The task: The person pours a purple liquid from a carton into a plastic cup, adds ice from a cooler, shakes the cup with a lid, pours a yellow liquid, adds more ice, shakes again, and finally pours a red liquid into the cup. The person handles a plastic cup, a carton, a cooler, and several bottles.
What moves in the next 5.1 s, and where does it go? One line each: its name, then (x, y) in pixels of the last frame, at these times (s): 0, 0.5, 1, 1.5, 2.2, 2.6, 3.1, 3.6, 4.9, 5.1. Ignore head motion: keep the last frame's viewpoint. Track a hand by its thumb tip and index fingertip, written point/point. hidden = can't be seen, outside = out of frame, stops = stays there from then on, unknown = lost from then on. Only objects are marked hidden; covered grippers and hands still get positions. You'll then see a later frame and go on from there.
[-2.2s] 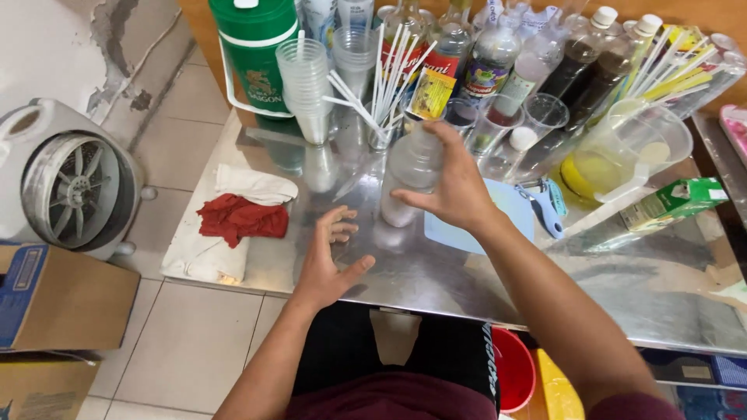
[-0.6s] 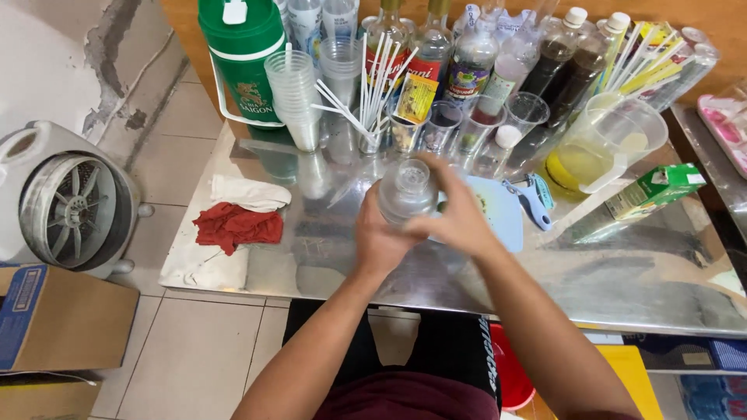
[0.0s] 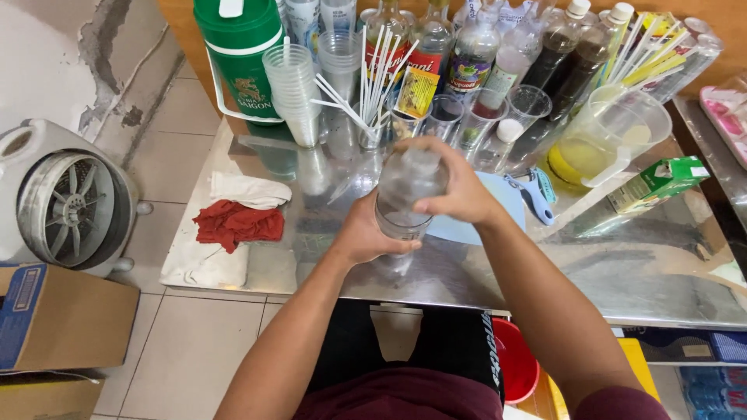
clear domed shaker lid: (414, 175) (484, 133) (464, 156) stops
glass bottle of red syrup: (503, 75) (503, 75) (503, 75) (503, 75) (503, 75) (503, 75) (503, 75) (503, 75) (418, 245) (352, 257)
left hand: (417, 249)/(406, 195) (423, 247)/(404, 185) (424, 248)/(401, 186) (315, 208)/(286, 166) (248, 217)/(246, 189) (245, 205)/(246, 193) (260, 197)/(244, 167) (377, 232)/(360, 188) (454, 347)/(400, 173) (369, 320)/(345, 210)
right hand: (405, 214)/(397, 149) (462, 144)/(497, 124) (446, 173)/(488, 136) (496, 85)/(508, 71) (262, 219)/(259, 190) (266, 201)/(263, 192) unknown

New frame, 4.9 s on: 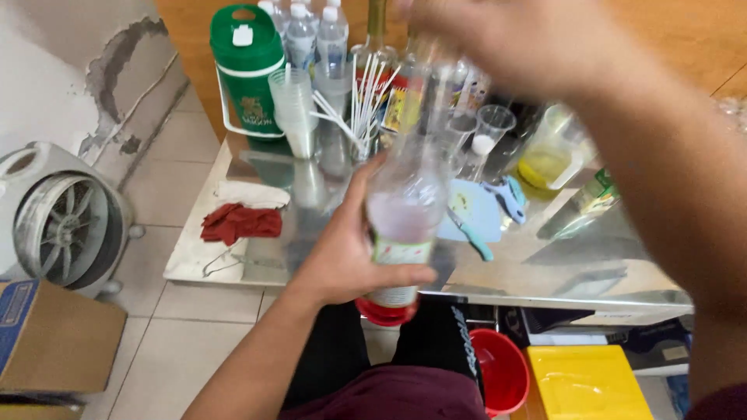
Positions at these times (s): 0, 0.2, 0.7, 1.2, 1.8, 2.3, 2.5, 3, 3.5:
glass bottle of red syrup: (403, 228) (345, 241) (314, 243) (281, 235) (278, 225) (276, 220) (276, 217) (280, 216) (302, 233)
black bottle cap: hidden hidden (393, 175) (442, 144) (453, 165) (452, 175) (455, 178) (454, 190) (432, 178)
left hand: (430, 280)/(385, 154) (361, 283)/(339, 191) (319, 282)/(328, 207) (274, 263)/(303, 198) (261, 251)/(294, 192) (255, 246)/(294, 184) (255, 247)/(296, 182) (258, 245)/(300, 183) (304, 265)/(320, 193)
right hand: outside/(441, 25) (363, 108)/(382, 114) (375, 160)/(393, 159) (438, 161)/(440, 132) (446, 179)/(450, 158) (447, 189)/(448, 171) (448, 192)/(449, 176) (445, 203)/(446, 187) (432, 194)/(430, 166)

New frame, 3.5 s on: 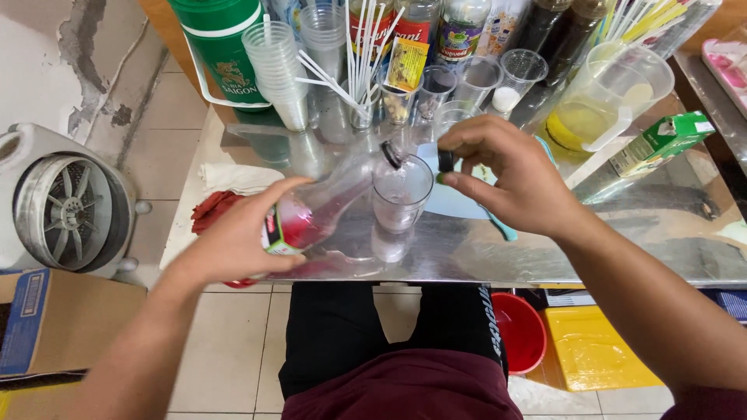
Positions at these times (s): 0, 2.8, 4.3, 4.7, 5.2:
clear plastic shaker body: (400, 196) (401, 189) (385, 203) stops
clear domed shaker lid: (455, 119) (455, 119) (394, 161) (392, 160) (389, 170)
glass bottle of red syrup: (301, 218) (496, 46) stops
left hand: (302, 265)/(314, 181) (420, 224)/(375, 170) (411, 223)/(370, 163) (413, 224)/(369, 161) (425, 213)/(371, 147)
right hand: (446, 180)/(443, 146) outside (393, 197)/(386, 120) (374, 164)/(387, 129) (372, 169)/(381, 138)

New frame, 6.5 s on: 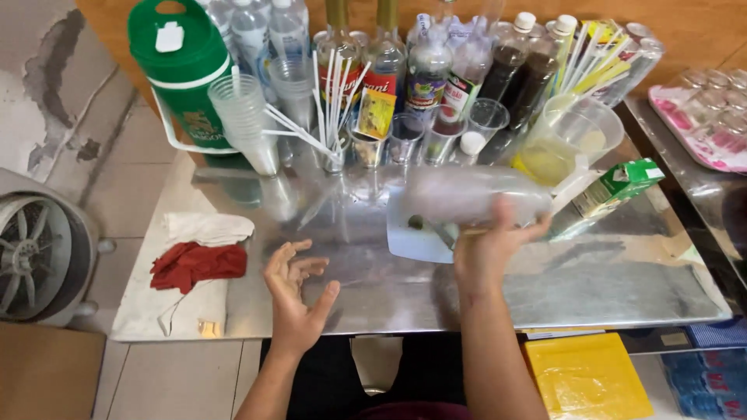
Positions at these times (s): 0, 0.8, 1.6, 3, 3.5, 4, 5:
clear plastic shaker body: (453, 195) (387, 186) (358, 216) stops
clear domed shaker lid: (522, 198) (427, 162) (356, 173) stops
small clear shaker cap: (545, 204) (447, 148) (361, 153) stops
green cloth: hidden hidden hidden (707, 341) (736, 385) (698, 375) outside
left hand: (333, 283)/(290, 247) (334, 276)/(300, 244) (334, 277)/(323, 257) (729, 365)/(710, 313) (723, 381)/(737, 381) (733, 370)/outside (540, 365)/(543, 341)
right hand: (496, 199)/(535, 203) (384, 195)/(465, 132) (402, 237)/(427, 200) outside outside/(728, 379) (672, 384)/(677, 381) outside

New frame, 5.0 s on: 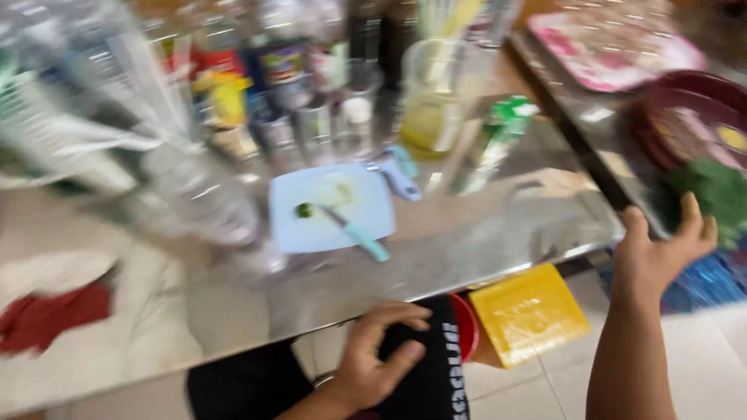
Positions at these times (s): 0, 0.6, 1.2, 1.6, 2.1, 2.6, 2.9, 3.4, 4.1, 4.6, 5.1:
clear plastic shaker body: (216, 208) (216, 208) (236, 220) (240, 227) (239, 232) (239, 232) (239, 232) (251, 219) (274, 193) (228, 187) (232, 188)
clear domed shaker lid: (175, 169) (175, 169) (209, 201) (215, 204) (223, 203) (223, 203) (223, 203) (227, 193) (267, 154) (214, 153) (217, 153)
small clear shaker cap: (197, 151) (197, 151) (184, 188) (279, 126) (309, 159) (290, 160) (256, 163) hidden hidden hidden hidden
clear plastic cup: hidden hidden hidden hidden (9, 108) (12, 99) outside (79, 233) (199, 266) (204, 266) (205, 269)
left hand: (418, 341)/(421, 315) (236, 219)/(140, 174) (235, 231)/(193, 164) (228, 244)/(161, 163) (38, 122)/outside (42, 102)/outside outside (126, 241)/(31, 209) (227, 282)/(161, 230) (228, 284)/(173, 234) (232, 284)/(177, 236)
right hand: (635, 213)/(689, 198) (167, 182)/(181, 127) (157, 208)/(162, 182) (264, 144)/(287, 110) (299, 166)/(312, 143) (292, 169)/(299, 151) (242, 239)/(244, 160) (219, 255)/(230, 179) (242, 231)/(267, 146) (196, 217)/(219, 152) (207, 216)/(235, 153)

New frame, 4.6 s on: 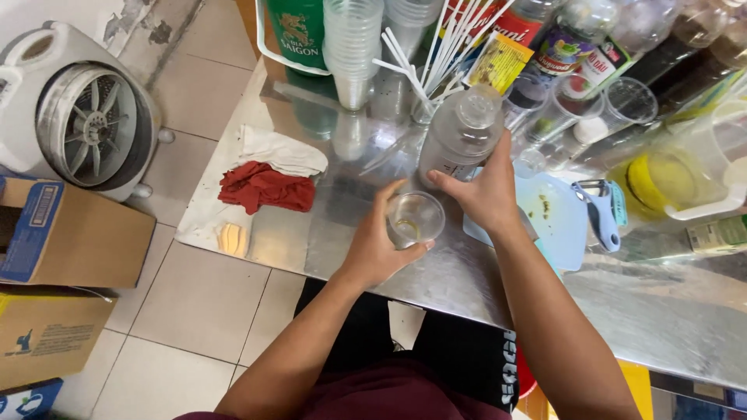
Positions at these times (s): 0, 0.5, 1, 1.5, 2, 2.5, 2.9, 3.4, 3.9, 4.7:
clear plastic shaker body: (452, 155) (450, 156) (564, 139) (641, 121) (648, 139) (632, 118) (601, 93) (566, 70) (556, 73) (563, 65)
clear domed shaker lid: (469, 121) (466, 121) (613, 99) (585, 122) (565, 155) (532, 153) (516, 150) (500, 141) stops
clear plastic cup: (414, 220) (415, 224) (502, 148) (495, 163) (505, 159) (494, 170) (486, 171) (470, 168) stops
left hand: (431, 248)/(404, 179) (433, 250)/(408, 183) (505, 146)/(521, 89) (506, 191)/(491, 141) (515, 185)/(504, 129) (512, 189)/(507, 139) (504, 185)/(500, 130) (494, 178)/(493, 127) stops
right hand: (431, 174)/(482, 126) (435, 177)/(489, 131) (537, 137)/(621, 123) (593, 115)/(698, 103) (602, 130)/(640, 129) (600, 114)/(601, 122) (575, 75)/(552, 107) (546, 133)/(529, 87) (583, 34)/(596, 22) (523, 100)/(589, 17)

